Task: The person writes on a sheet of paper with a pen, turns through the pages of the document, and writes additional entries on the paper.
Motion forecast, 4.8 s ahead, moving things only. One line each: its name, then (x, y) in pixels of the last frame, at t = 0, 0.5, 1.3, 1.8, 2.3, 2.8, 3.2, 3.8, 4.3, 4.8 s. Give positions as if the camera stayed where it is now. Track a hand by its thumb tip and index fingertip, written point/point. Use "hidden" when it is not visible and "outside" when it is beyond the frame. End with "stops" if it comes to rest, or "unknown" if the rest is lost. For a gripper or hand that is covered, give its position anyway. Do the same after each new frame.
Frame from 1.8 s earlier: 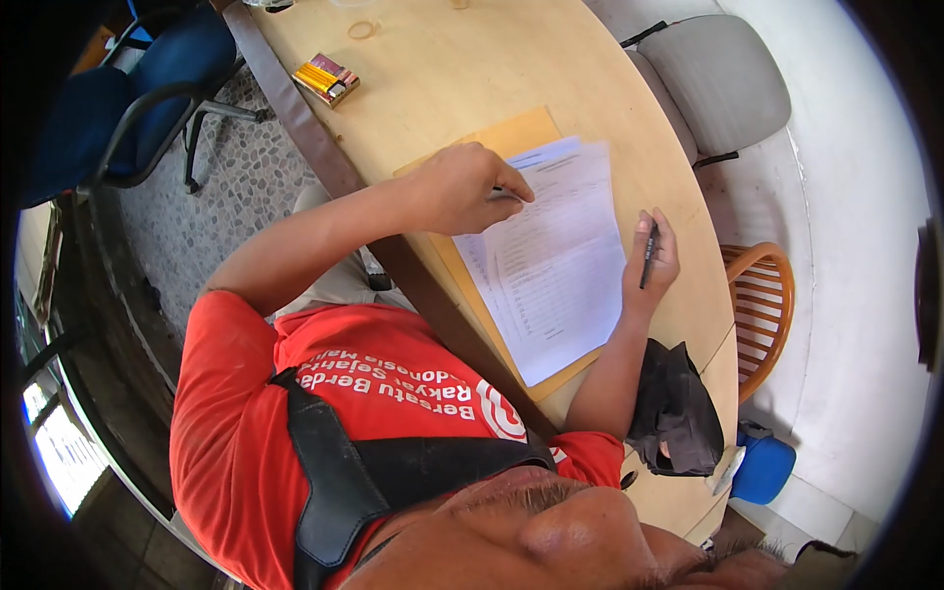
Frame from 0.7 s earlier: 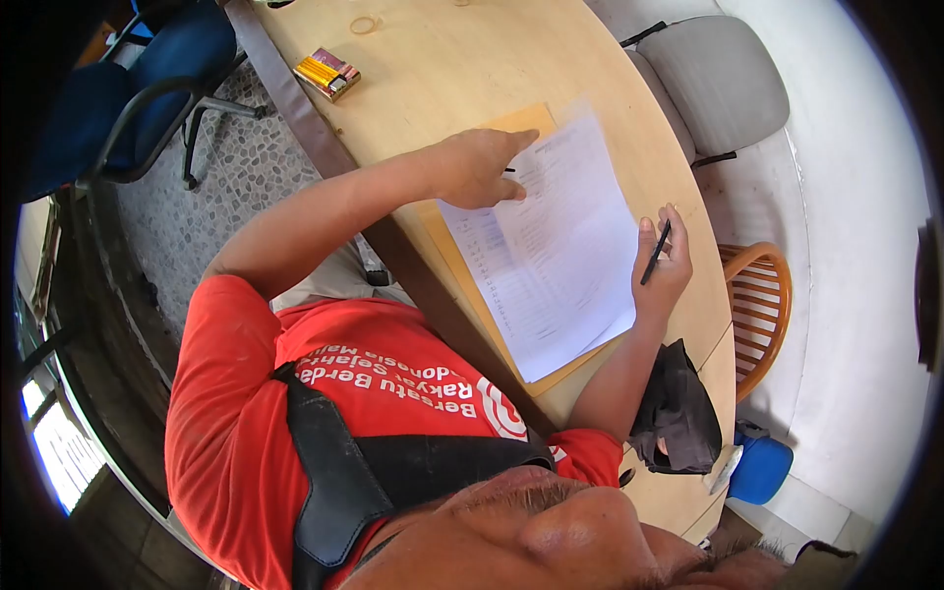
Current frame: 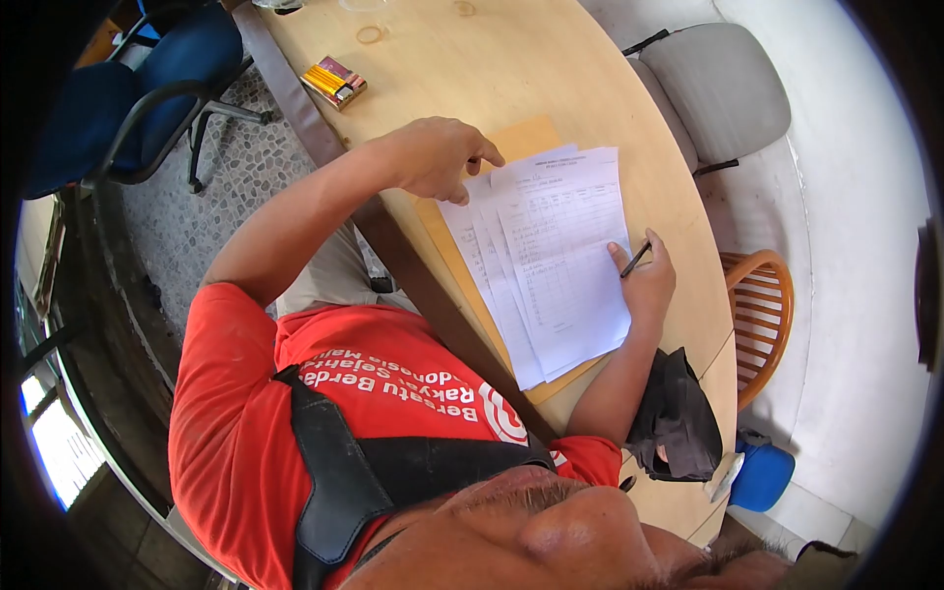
black pen: (636, 260) (636, 261) (642, 260) (637, 262) (685, 274) (629, 271) (595, 274) (591, 278) (560, 289) (557, 290)
stack of white printed forms: (553, 261) (555, 262) (563, 265) (565, 262) (572, 248) (575, 242) stops
left hand: (460, 192)/(493, 162) (450, 182)/(512, 160) (562, 202)/(542, 170) (579, 177)/(538, 179) (558, 170)/(546, 166) (552, 171)/(543, 166) stops
right hand: (612, 247)/(651, 234) (614, 248)/(651, 235) (621, 246)/(650, 233) (614, 260)/(643, 227) (674, 239)/(683, 222) (597, 245)/(599, 231) (564, 253)/(566, 237) (543, 263)/(551, 254) (516, 269)/(526, 265) (515, 269)/(528, 265)

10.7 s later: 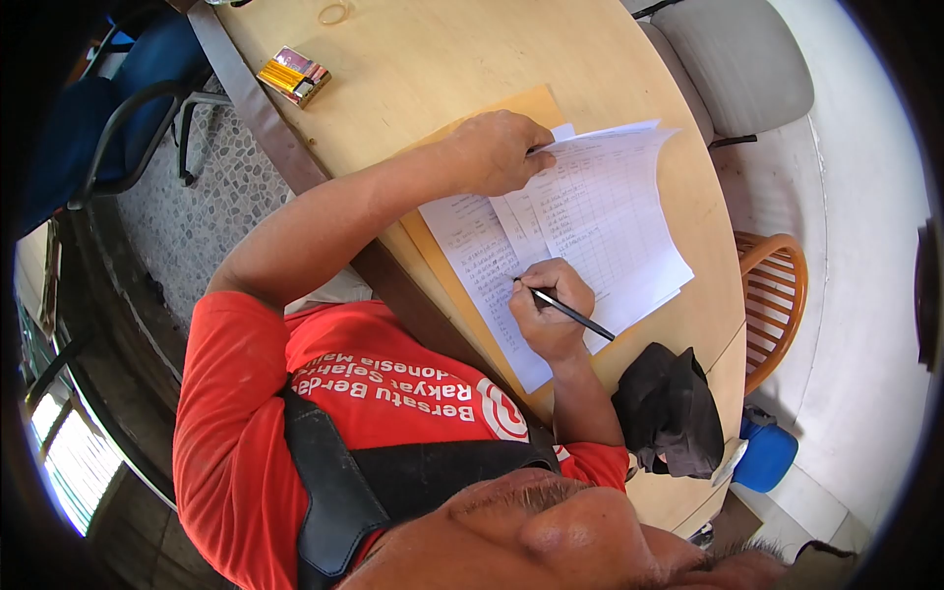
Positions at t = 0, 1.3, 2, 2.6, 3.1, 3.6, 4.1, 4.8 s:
black pen: (565, 308) (560, 303) (559, 303) (560, 304) (608, 310) (698, 394) (725, 479) (567, 308)
right hand: (517, 284)/(530, 282) (513, 282)/(525, 282) (513, 282)/(523, 281) (515, 283)/(525, 285) (569, 275)/(574, 265) (616, 446)/(708, 359) (608, 567)/(742, 481) (550, 281)/(570, 259)

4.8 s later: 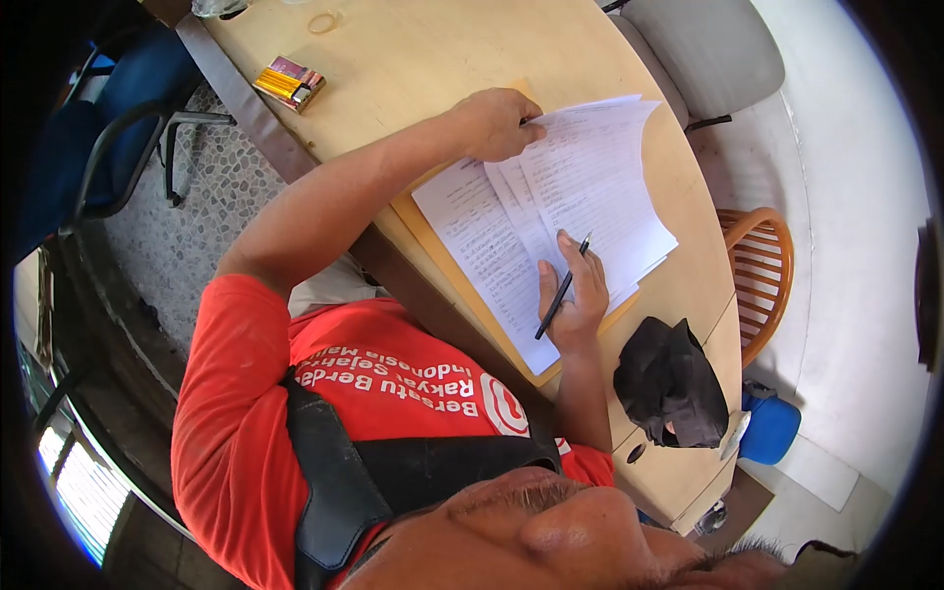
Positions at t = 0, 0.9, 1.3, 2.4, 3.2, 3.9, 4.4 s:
black pen: (563, 286) (601, 300) (616, 313) (632, 240) (594, 225) (558, 262) (568, 260)
stack of white printed forms: (569, 215) (567, 213) (565, 209) (529, 233) (529, 238) (530, 231) (531, 228)
left hand: (537, 132)/(531, 128) (535, 133)/(528, 128) (539, 131)/(532, 128) (466, 199)/(464, 125) (461, 295)/(497, 218) (465, 279)/(473, 239) (470, 278)/(454, 252)
right hand: (545, 262)/(563, 239) (597, 270)/(615, 246) (614, 283)/(631, 256) (618, 210)/(643, 189) (578, 199)/(593, 176) (510, 251)/(513, 236) (520, 253)/(524, 240)

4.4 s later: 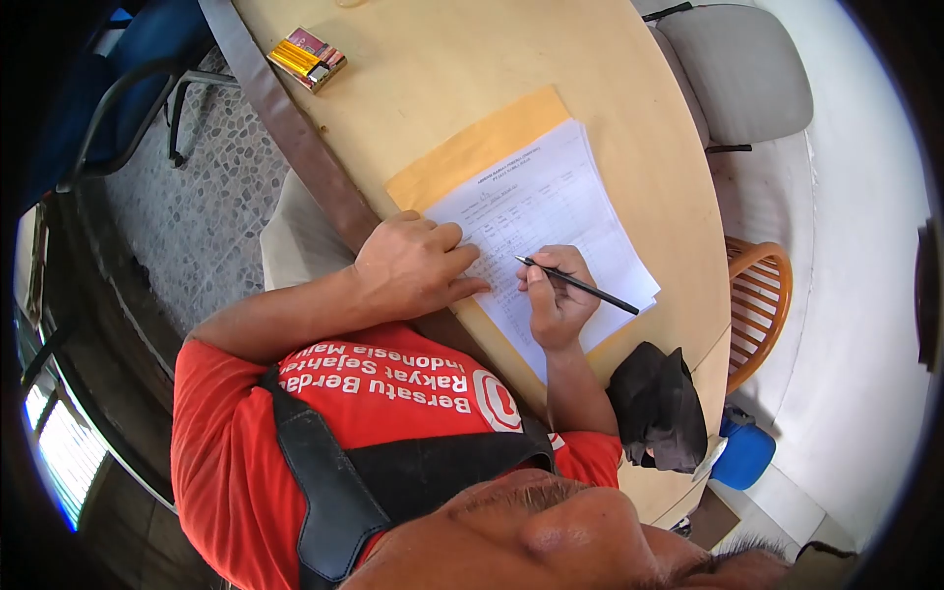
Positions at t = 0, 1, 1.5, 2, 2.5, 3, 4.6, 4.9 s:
black pen: (578, 285) (559, 299) stops
left hand: (477, 290)/(464, 262) (475, 294)/(477, 272) stops

